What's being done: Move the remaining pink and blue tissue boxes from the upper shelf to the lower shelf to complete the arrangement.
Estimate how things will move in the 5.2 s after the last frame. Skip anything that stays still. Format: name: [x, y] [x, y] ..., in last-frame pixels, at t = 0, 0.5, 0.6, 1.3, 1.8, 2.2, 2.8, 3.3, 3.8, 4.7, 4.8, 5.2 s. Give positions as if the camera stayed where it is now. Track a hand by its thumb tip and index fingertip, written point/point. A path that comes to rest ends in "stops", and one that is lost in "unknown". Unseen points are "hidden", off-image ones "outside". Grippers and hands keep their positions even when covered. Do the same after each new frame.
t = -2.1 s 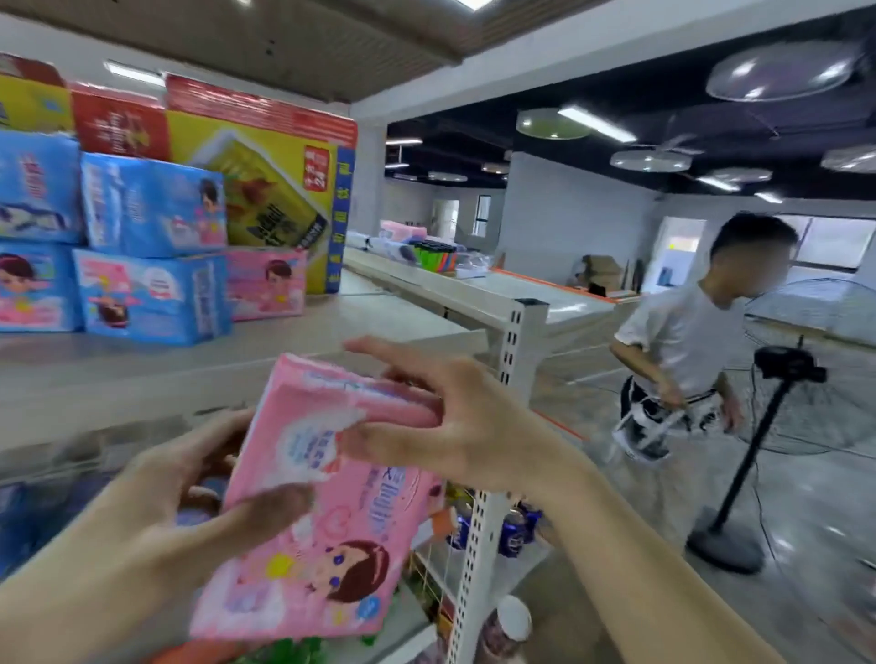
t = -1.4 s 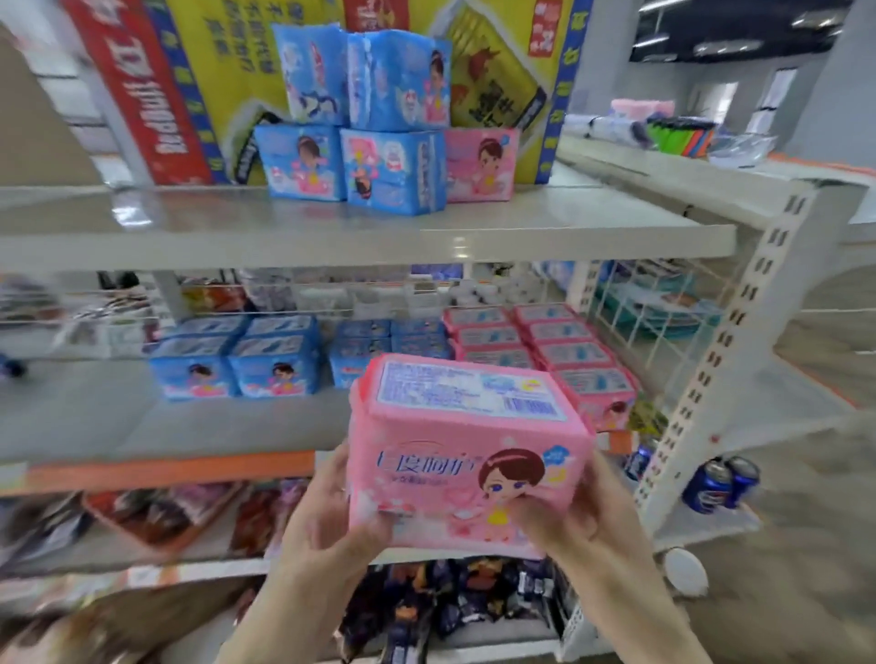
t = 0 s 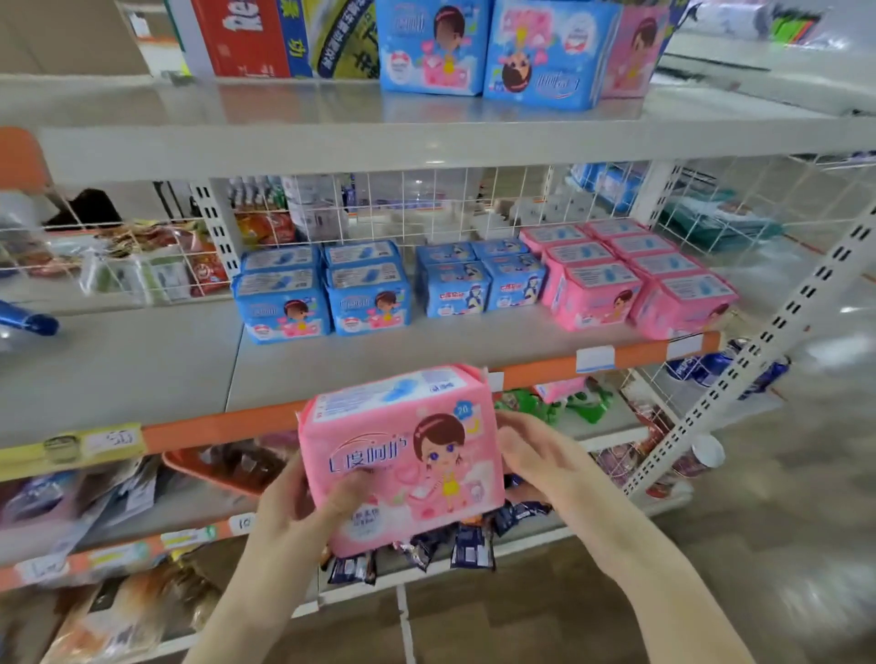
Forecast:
pink tissue pack: [404, 459] [434, 389] [433, 376] [383, 332] [294, 338] [284, 333] [294, 324] [366, 307] [531, 326] [639, 313] [639, 308] [617, 308]
left hand: [377, 504]/[371, 438] [399, 380]/[389, 377] [394, 372]/[392, 369] [343, 335]/[352, 351] [280, 368]/[267, 355] [267, 361]/[252, 336] [275, 347]/[260, 330] [353, 331]/[332, 328] [514, 350]/[494, 341] [627, 326]/[606, 315] [627, 321]/[608, 308] [612, 327]/[586, 303]
right hand: [491, 432]/[474, 421] [489, 385]/[473, 369] [487, 370]/[470, 356] [421, 309]/[412, 328] [319, 358]/[328, 349] [293, 350]/[314, 336] [308, 340]/[330, 326] [382, 319]/[400, 306] [549, 337]/[558, 325] [641, 337]/[669, 316] [642, 332]/[669, 314] [623, 333]/[638, 312]

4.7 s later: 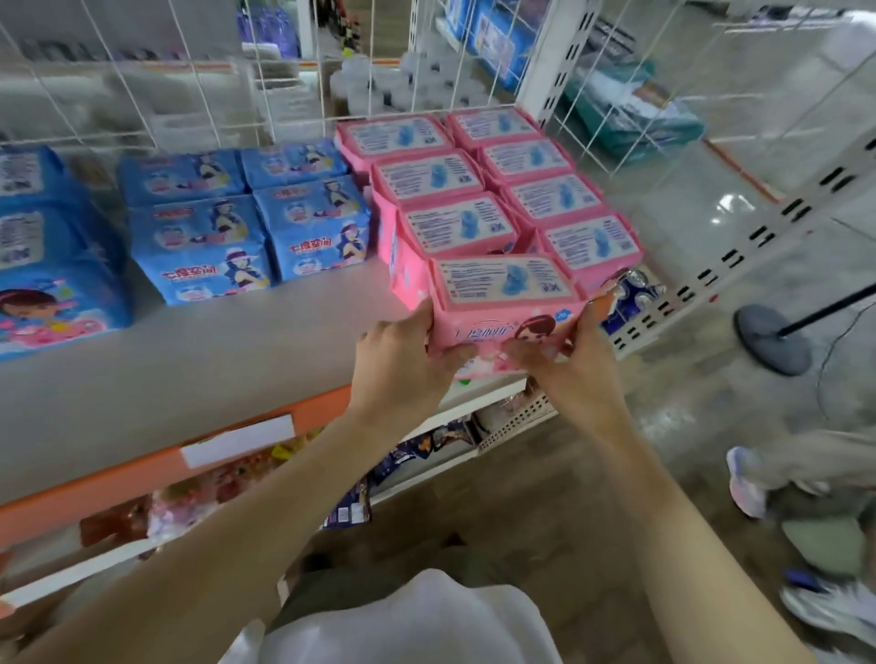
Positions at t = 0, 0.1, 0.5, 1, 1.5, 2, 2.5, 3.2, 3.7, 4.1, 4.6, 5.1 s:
pink tissue pack: [502, 304] [505, 292] [477, 285] [468, 285] [475, 279] [490, 284] [487, 283] [492, 283] [482, 283] [488, 288] [488, 288] [503, 286]
left hand: [479, 338]/[452, 309] [481, 326]/[457, 295] [463, 326]/[427, 282] [450, 333]/[420, 300] [492, 308]/[411, 240] [502, 313]/[426, 241] [522, 304]/[443, 224] [524, 311]/[510, 220] [504, 306]/[503, 223] [509, 308]/[510, 226] [501, 304]/[507, 236] [504, 364]/[491, 286]
right hand: [504, 343]/[547, 300] [506, 332]/[549, 293] [483, 323]/[509, 280] [476, 316]/[503, 259] [497, 300]/[515, 262] [557, 303]/[550, 293] [562, 297]/[551, 219] [572, 286]/[560, 203] [564, 278]/[555, 196] [569, 288]/[559, 206] [569, 292]/[553, 216] [608, 307]/[602, 258]

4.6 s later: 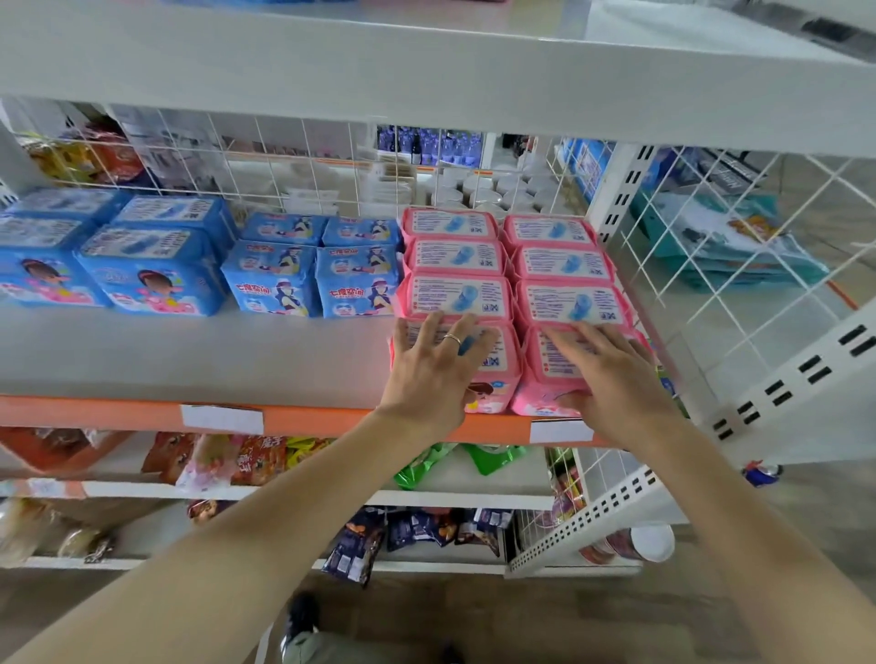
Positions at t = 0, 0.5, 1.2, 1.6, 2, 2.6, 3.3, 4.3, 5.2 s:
left hand: [472, 384]/[491, 322] [441, 438]/[439, 357] [443, 405]/[426, 336] [445, 403]/[397, 340] [372, 471]/[349, 408] outside/[173, 587] [179, 607]/[234, 437] outside outside
right hand: [557, 398]/[552, 317] [566, 419]/[583, 368] [598, 349]/[609, 324] [615, 337]/[624, 318] [622, 416]/[635, 371] [522, 370]/[563, 337] [367, 518]/[446, 388] [391, 54]/outside outside

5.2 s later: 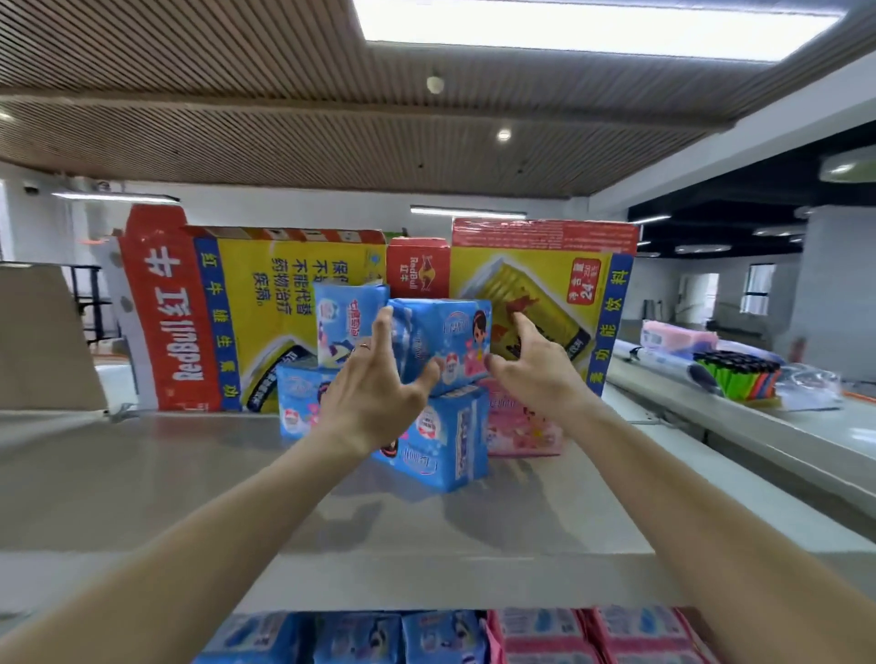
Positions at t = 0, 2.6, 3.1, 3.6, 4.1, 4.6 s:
blue tissue pack: [445, 342] outside outside outside outside outside
right hand: [488, 356]/[518, 310] outside outside outside outside outside

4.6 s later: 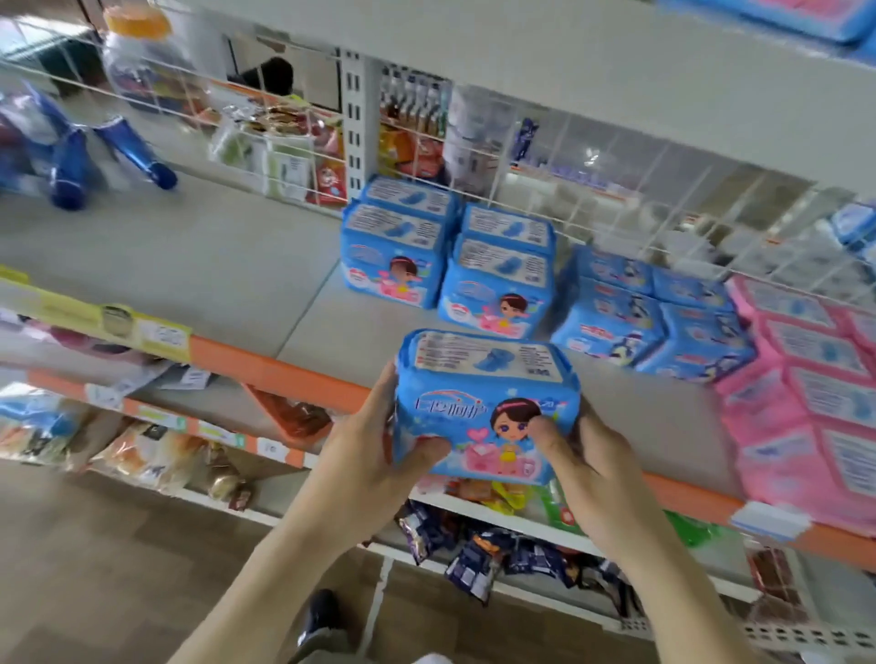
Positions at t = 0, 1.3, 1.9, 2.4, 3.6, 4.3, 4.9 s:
blue tissue pack: [486, 405] [384, 293] [385, 293] [402, 284] stops
left hand: [438, 440]/[425, 359] [342, 302]/[340, 269] [340, 305]/[336, 268] [385, 334]/[372, 270] outside unknown
right hand: [541, 426]/[531, 408] [404, 318]/[422, 313] [398, 318]/[424, 305] [430, 339]/[471, 303] outside unknown

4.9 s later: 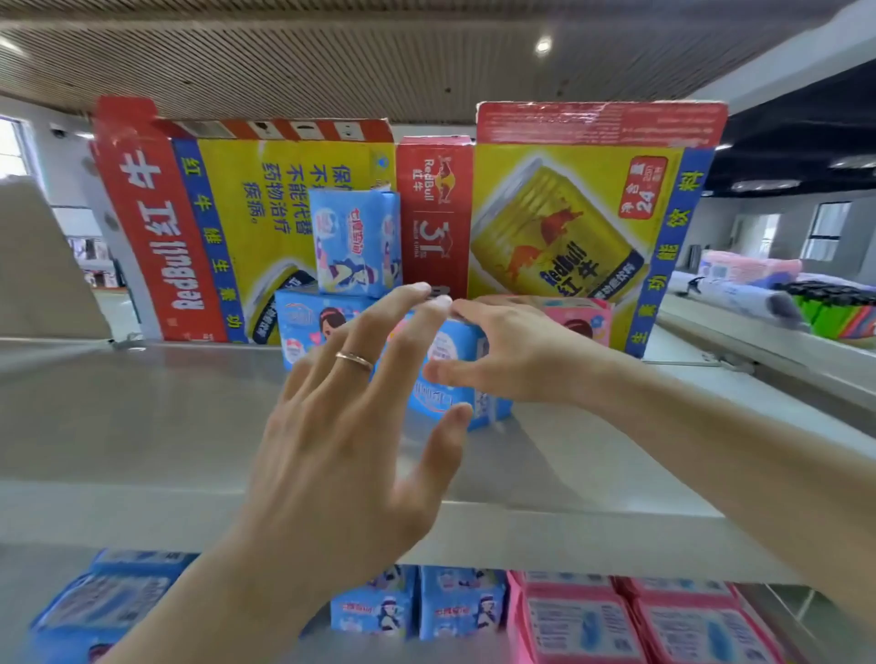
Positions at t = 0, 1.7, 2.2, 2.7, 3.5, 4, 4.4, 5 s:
blue tissue pack: [449, 370] [527, 486] outside outside outside outside outside outside

